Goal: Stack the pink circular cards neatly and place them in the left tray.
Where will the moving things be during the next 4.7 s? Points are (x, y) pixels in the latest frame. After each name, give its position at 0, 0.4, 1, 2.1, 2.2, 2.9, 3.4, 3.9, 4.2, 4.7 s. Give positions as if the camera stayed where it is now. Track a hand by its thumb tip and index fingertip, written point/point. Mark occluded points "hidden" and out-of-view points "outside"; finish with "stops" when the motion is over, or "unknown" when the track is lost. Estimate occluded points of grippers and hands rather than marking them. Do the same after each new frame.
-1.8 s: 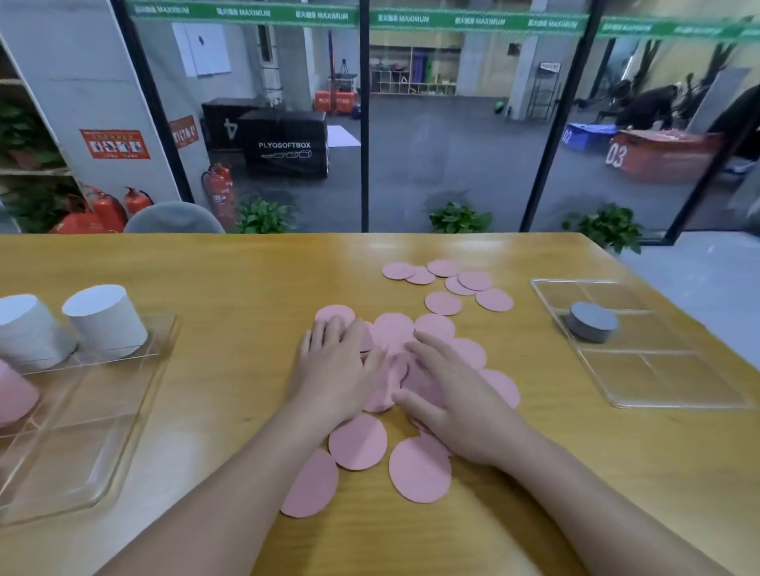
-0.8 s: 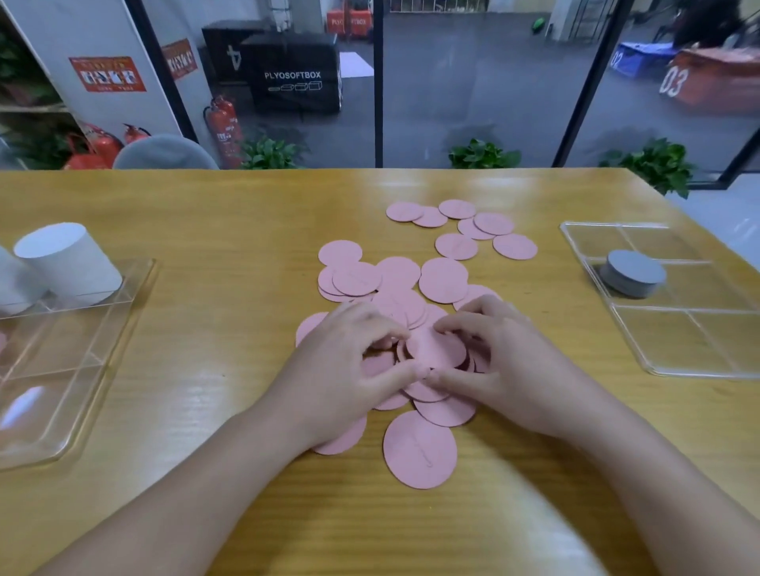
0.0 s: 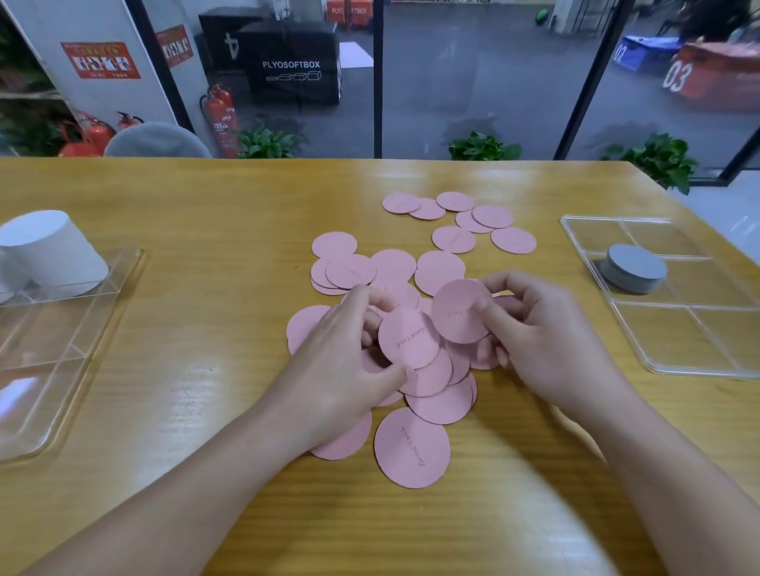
stack of pink circular cards: (462, 311) (462, 318) (464, 321) (446, 329) (435, 335) (432, 345) (437, 339) (421, 353) (440, 335) (447, 341)
pink circular card: (340, 430) (340, 430) (340, 430) (340, 430) (340, 430) (337, 423) (360, 360) hidden hidden hidden
pink circular card: (380, 381) (380, 381) (380, 381) (380, 381) (380, 381) (380, 381) (380, 381) (380, 381) (371, 387) (357, 374)
left hand: (403, 370)/(395, 316) (380, 328)/(392, 326) (408, 360)/(410, 339) (369, 333)/(373, 343) (375, 333)/(387, 341) (334, 441)/(359, 397) (357, 330)/(362, 333) (368, 339)/(383, 340) (366, 399)/(378, 356) (356, 366)/(350, 348)
right hand: (486, 303)/(480, 308) (461, 316)/(470, 322) (464, 315)/(471, 333) (449, 323)/(457, 338) (442, 333)/(446, 343) (434, 343)/(456, 361) (442, 332)/(455, 349) (424, 349)/(418, 356) (444, 330)/(444, 341) (451, 336)/(450, 348)

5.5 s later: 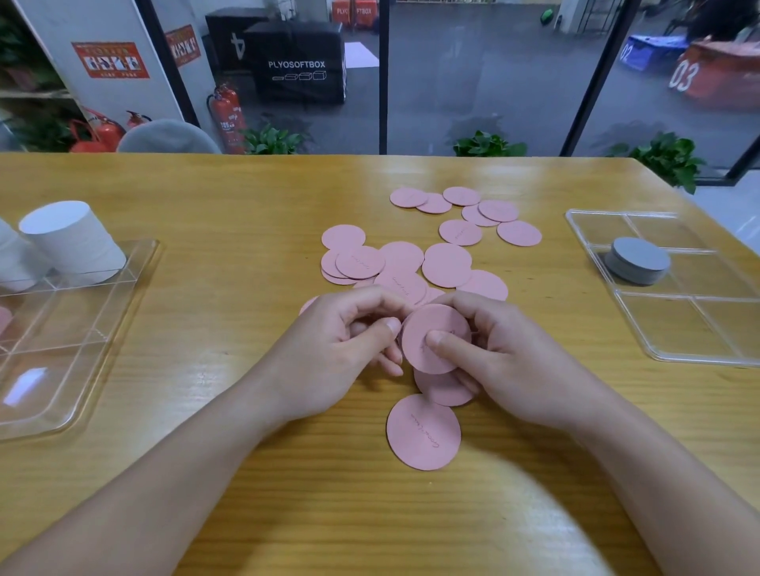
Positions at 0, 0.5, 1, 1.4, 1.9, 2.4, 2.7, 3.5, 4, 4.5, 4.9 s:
stack of pink circular cards: (436, 338) (458, 321) (461, 320) (462, 318) (460, 330) (501, 300) (495, 303) (464, 330) (477, 312) (485, 307) (458, 332)
pink circular card: (423, 431) (424, 431) (389, 403) (381, 347) hidden hidden hidden hidden hidden hidden hidden
pink circular card: hidden (449, 341) (449, 341) (449, 341) (452, 338) (455, 335) (422, 324) hidden hidden hidden hidden
pink circular card: (445, 380) (445, 380) (445, 380) (445, 380) (445, 380) (445, 380) (445, 380) (445, 380) (427, 363) (432, 328) hidden
left hand: (385, 326)/(409, 328) (444, 458)/(409, 391) (407, 440)/(394, 372) (382, 323)/(377, 334) (410, 320)/(443, 316) (467, 352)/(453, 321) (408, 310)/(404, 306) (404, 314)/(425, 306) (423, 371)/(412, 339) (409, 324)/(401, 314) (412, 336)/(424, 306)
right hand: (440, 336)/(432, 337) (460, 317)/(461, 329) (464, 316)/(458, 324) (463, 313)/(462, 327) (464, 323)/(455, 329) (503, 292)/(507, 312) (497, 300)/(502, 318) (472, 321)/(480, 342) (483, 306)/(479, 323) (487, 300)/(486, 319) (467, 322)/(463, 338)

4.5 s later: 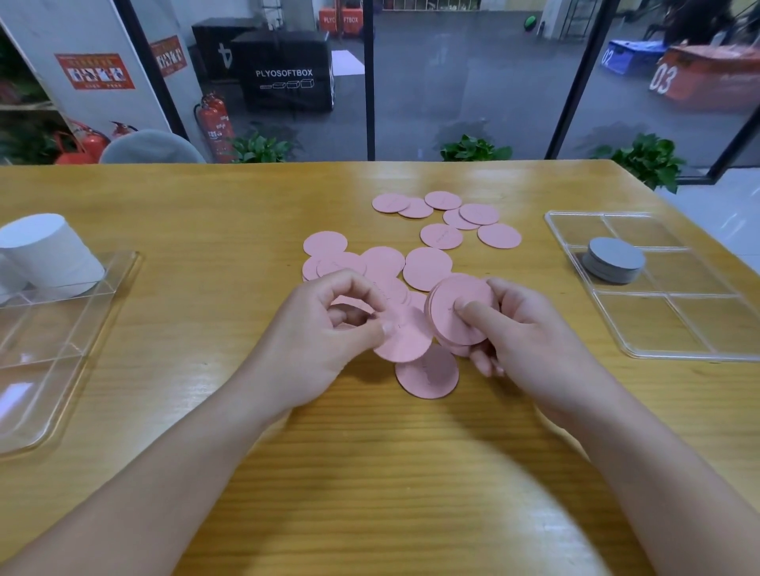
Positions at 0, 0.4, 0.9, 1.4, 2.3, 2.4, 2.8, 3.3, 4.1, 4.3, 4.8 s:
stack of pink circular cards: (461, 310) (435, 335) (465, 307) (455, 314) (408, 347) (406, 348) (395, 444) stops
pink circular card: (427, 371) (427, 371) (426, 371) (399, 343) hidden hidden hidden hidden hidden hidden hidden
stack of pink circular cards: hidden hidden hidden hidden hidden hidden (463, 337) (463, 333) (404, 346) (407, 348) (403, 324)
left hand: (386, 329)/(377, 319) (389, 340)/(400, 310) (438, 397)/(427, 343) (377, 334)/(382, 327) (392, 356)/(366, 369) (386, 353)/(364, 368) (381, 440)/(336, 452) (349, 301)/(337, 323) (332, 301)/(337, 297) (346, 316)/(354, 298) (372, 322)/(354, 287)
right hand: (463, 303)/(461, 322) (443, 325)/(440, 341) (468, 297)/(462, 317) (456, 305)/(454, 325) (405, 366)/(413, 354) (410, 364)/(410, 349) (403, 420)/(410, 419) (450, 342)/(479, 323) (401, 362)/(417, 327) (406, 366)/(422, 330) (427, 301)/(427, 314)

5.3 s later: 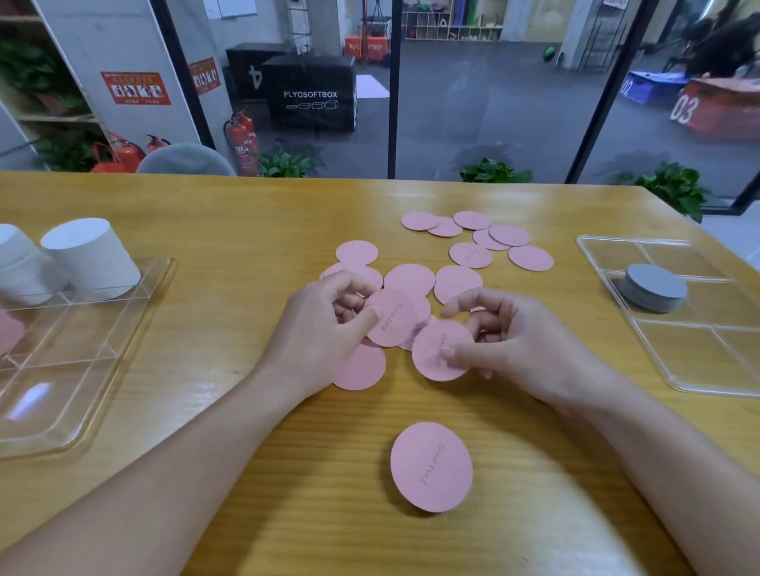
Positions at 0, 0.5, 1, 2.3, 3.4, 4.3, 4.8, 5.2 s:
stack of pink circular cards: (443, 349) (441, 336) (442, 343) (434, 346) (457, 323) (461, 326) (472, 322) (468, 322)
pink circular card: (339, 333) (339, 333) (339, 333) hidden (394, 343) hidden hidden hidden
pink circular card: hidden hidden (405, 309) (405, 309) (405, 309) (409, 306) (398, 320) (413, 330)
left hand: (375, 310)/(377, 304) (400, 320)/(414, 323) (344, 385)/(355, 339) (391, 342)/(402, 306) (371, 317)/(375, 328) (401, 289)/(402, 275) (401, 328)/(395, 305) (395, 305)/(397, 314)
right hand: (446, 355)/(448, 326) (448, 335)/(432, 322) (449, 340)/(444, 349) (440, 339)/(434, 350) (456, 320)/(465, 338) (465, 324)/(459, 331) (471, 318)/(470, 330) (469, 320)/(464, 327)

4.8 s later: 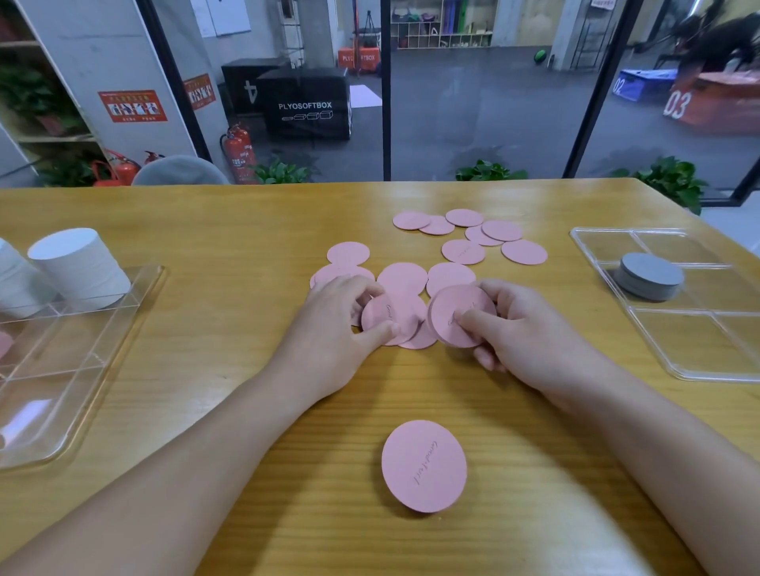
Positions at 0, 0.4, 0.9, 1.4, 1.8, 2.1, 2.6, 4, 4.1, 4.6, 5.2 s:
stack of pink circular cards: (461, 315) (457, 315) (451, 321) (458, 314) (460, 312) (447, 323) (464, 314) (450, 318) (440, 327) (447, 322) (459, 309)
pink circular card: (389, 318) (403, 327) hidden hidden hidden hidden hidden hidden hidden hidden hidden
pink circular card: hidden hidden (400, 311) (402, 336) (395, 334) (431, 346) hidden hidden hidden hidden hidden
left hand: (392, 326)/(385, 303) (384, 302)/(386, 311) (373, 305)/(396, 299) (403, 345)/(400, 326) (384, 307)/(377, 321) (395, 318)/(408, 324) (409, 339)/(414, 335) (395, 324)/(400, 304) (391, 322)/(405, 301) (403, 353)/(400, 352) (378, 317)/(376, 311)
right hand: (462, 312)/(460, 323) (459, 313)/(455, 321) (458, 320)/(449, 331) (461, 312)/(451, 322) (463, 309)/(458, 319) (452, 324)/(443, 327) (468, 311)/(464, 320) (453, 315)/(449, 318) (449, 322)/(442, 327) (452, 318)/(449, 327) (460, 303)/(457, 317)

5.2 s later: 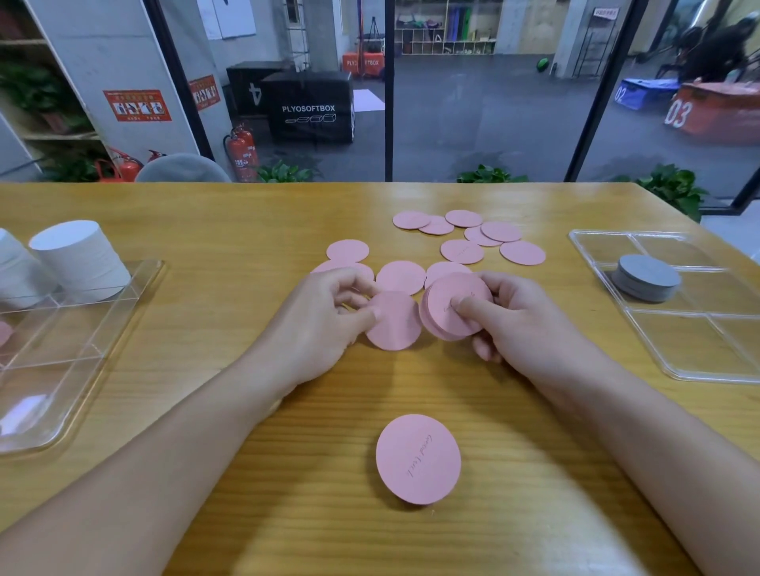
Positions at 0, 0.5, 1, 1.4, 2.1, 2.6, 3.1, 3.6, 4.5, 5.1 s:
stack of pink circular cards: (456, 305) (451, 311) (440, 317) (440, 318) (450, 309) (435, 326) (448, 317) (448, 317) (437, 326) (447, 313)
pink circular card: hidden hidden hidden (356, 282) (373, 309) hidden hidden hidden hidden hidden
left hand: (376, 312)/(374, 306) (383, 327)/(383, 301) (365, 298)/(378, 283) (366, 300)/(366, 283) (370, 313)/(383, 294) (383, 306)/(410, 298) (383, 319)/(374, 298) (380, 320)/(366, 297) (362, 298)/(393, 293) (372, 317)/(366, 294)
right hand: (457, 300)/(455, 312) (455, 304)/(450, 314) (447, 311)/(438, 318) (447, 311)/(440, 321) (455, 304)/(451, 313) (441, 323)/(423, 317) (451, 314)/(443, 322) (451, 313)/(442, 320) (444, 322)/(430, 322) (454, 308)/(444, 317)

